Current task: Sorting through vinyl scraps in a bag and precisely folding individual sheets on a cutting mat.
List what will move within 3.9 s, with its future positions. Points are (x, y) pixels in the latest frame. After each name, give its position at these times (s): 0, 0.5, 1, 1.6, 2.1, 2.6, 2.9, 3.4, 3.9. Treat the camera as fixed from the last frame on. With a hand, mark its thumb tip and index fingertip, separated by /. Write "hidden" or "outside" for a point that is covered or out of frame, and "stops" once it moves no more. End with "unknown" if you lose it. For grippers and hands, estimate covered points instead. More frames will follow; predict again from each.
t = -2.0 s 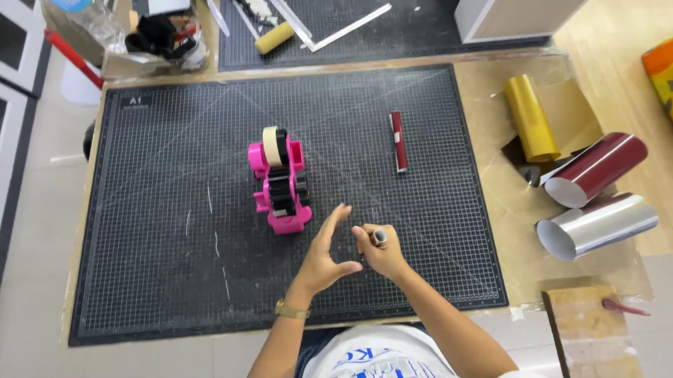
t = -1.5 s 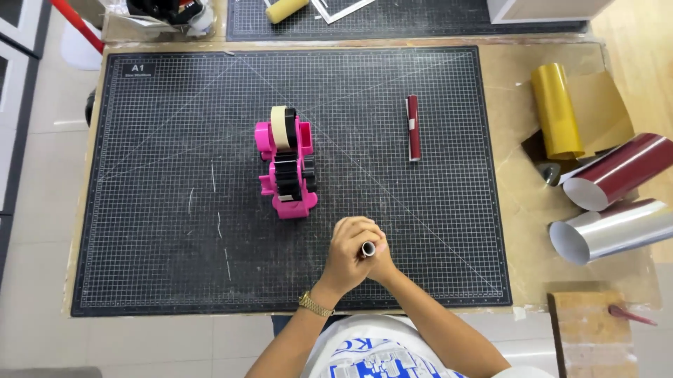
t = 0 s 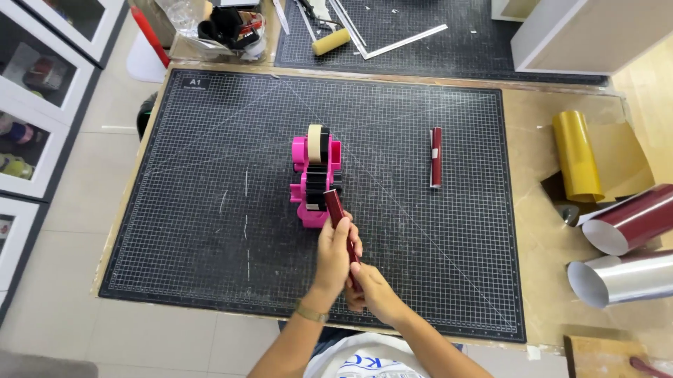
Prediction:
rolled maroon vinyl sheet: (344, 239) (309, 253) (258, 268) (287, 257) (300, 261) (319, 272) (320, 270) (323, 263) (327, 265)
pink tape dispenser: (317, 175) (317, 175) (317, 177) (329, 180) stops
piece of masking tape: hidden hidden hidden (336, 193) (325, 189) (327, 278) (324, 272) (329, 265) (331, 267)
left hand: (346, 220)/(349, 223) (309, 253)/(318, 237) (261, 263)/(256, 251) (293, 253)/(276, 235) (310, 260)/(301, 236) (335, 277)/(331, 237) (336, 276)/(333, 236) (338, 275)/(338, 233) (344, 275)/(342, 231)
right hand: (351, 265)/(353, 288) (319, 275)/(330, 295) (332, 187)/(335, 166) (349, 172)/(351, 164) (331, 191)/(333, 194) (321, 279)/(328, 283) (320, 274)/(323, 275) (319, 267)/(314, 255) (322, 263)/(315, 266)

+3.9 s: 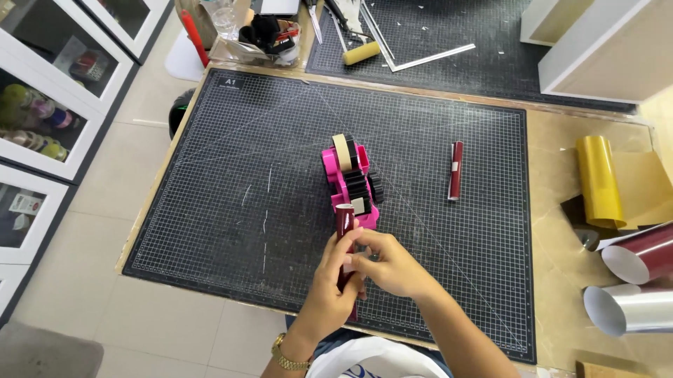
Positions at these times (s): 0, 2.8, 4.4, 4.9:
rolled maroon vinyl sheet: (346, 259) (400, 264) (493, 201) (493, 201)
gold vinyl sheet: (612, 183) (612, 183) (612, 183) (628, 105)
piece of masking tape: (350, 262) (405, 270) (494, 198) (494, 198)
left hand: (362, 272)/(363, 229) (395, 251)/(421, 265) unknown
right hand: (342, 258)/(335, 260) (425, 265)/(413, 227) (587, 185)/(632, 172) (659, 139)/(668, 117)

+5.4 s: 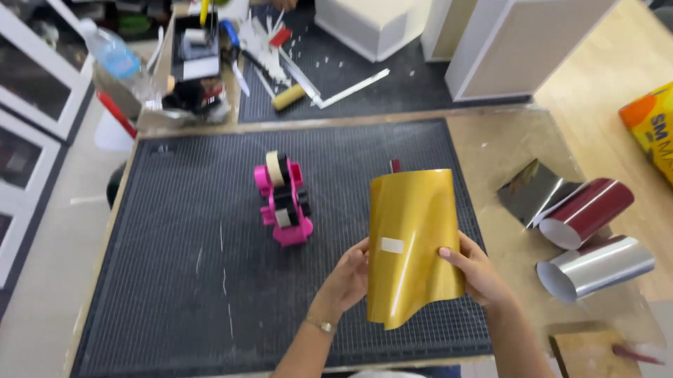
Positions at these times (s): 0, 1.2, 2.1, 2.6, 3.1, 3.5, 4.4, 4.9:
gold vinyl sheet: (414, 246) (379, 285) (315, 267) (315, 267) (315, 267) (331, 276) (389, 310) (382, 278)
small white tape scrap: (392, 246) (405, 293) (580, 328) (540, 366) (539, 361) hidden hidden (529, 358)
left hand: (364, 252)/(389, 238) (377, 286)/(374, 254) (298, 267)/(299, 238) unknown
right hand: (440, 250)/(431, 234) (405, 288)/(403, 282) (582, 335)/(585, 333) (543, 365)/(556, 366) (531, 360)/(556, 373) (527, 323)/(538, 333) (470, 300)/(471, 296) (371, 350)/(369, 309)

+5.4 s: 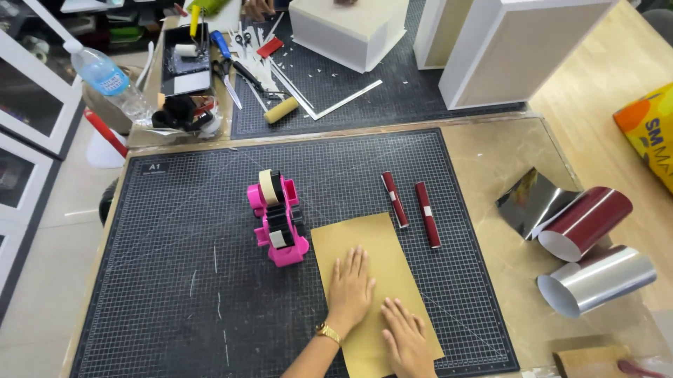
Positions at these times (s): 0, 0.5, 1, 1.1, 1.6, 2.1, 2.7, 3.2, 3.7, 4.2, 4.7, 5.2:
gold vinyl sheet: (375, 294) (370, 286) (360, 261) (362, 262) (361, 261) (361, 267) (359, 253) stops
left hand: (376, 279)/(368, 251) (375, 281)/(377, 251) (357, 233)/(346, 210) (357, 229)/(344, 206) (357, 258)/(346, 232) (374, 334)/(372, 310) (364, 320)/(361, 308) (369, 308)/(363, 297) (362, 318)/(359, 304) (360, 324)/(357, 318) (359, 330)/(356, 325) (360, 326)/(355, 325)
right hand: (384, 330)/(380, 306) (350, 274)/(352, 248) (360, 245)/(357, 225) (360, 245)/(359, 225) (360, 242)/(359, 222) (359, 244)/(358, 224) (375, 298)/(368, 292) (383, 315)/(379, 298) (383, 316)/(381, 304) (383, 320)/(383, 316) (387, 326)/(389, 325) (388, 326)/(390, 324)

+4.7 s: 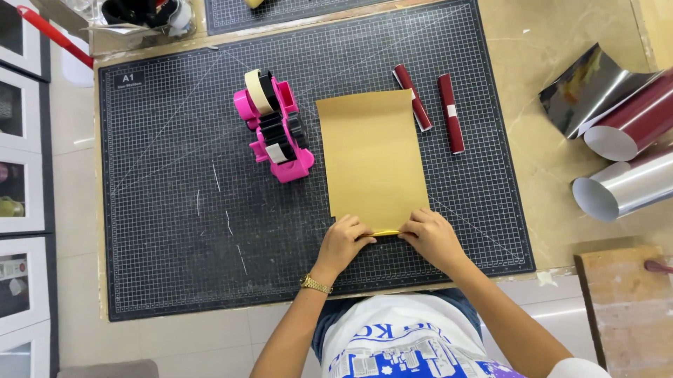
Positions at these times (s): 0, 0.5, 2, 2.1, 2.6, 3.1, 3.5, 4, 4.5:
left hand: (373, 240)/(370, 235) (375, 236)/(369, 235) (370, 233)/(369, 232) (370, 234)/(368, 233) (371, 236)/(367, 231) (368, 230)/(361, 231) stops
right hand: (403, 235)/(405, 233) (404, 235)/(406, 233) (401, 225)/(404, 223) (401, 225)/(405, 222) (402, 231)/(405, 225) (401, 227)/(403, 223) (402, 223)/(401, 219) (402, 226)/(402, 219) (402, 220)/(400, 216)

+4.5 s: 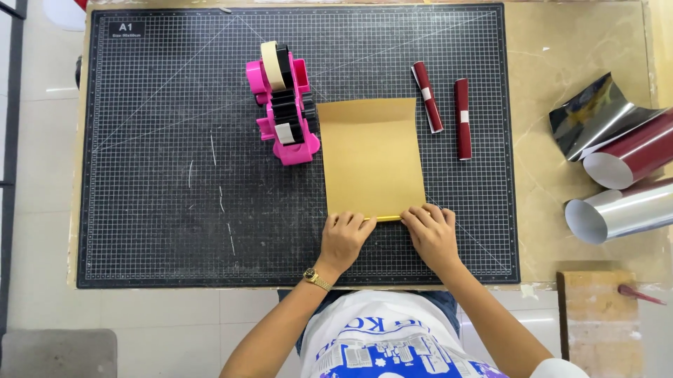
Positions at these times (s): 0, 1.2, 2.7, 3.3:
gold vinyl sheet: (372, 160) (372, 156) (368, 146) (377, 153)
left hand: (369, 221)/(372, 220) (389, 234)/(375, 201) (380, 183)/(370, 154) (391, 190)/(377, 160)
right hand: (403, 218)/(402, 213) (388, 218)/(395, 195) (379, 169)/(382, 144) (464, 179)/(447, 153)

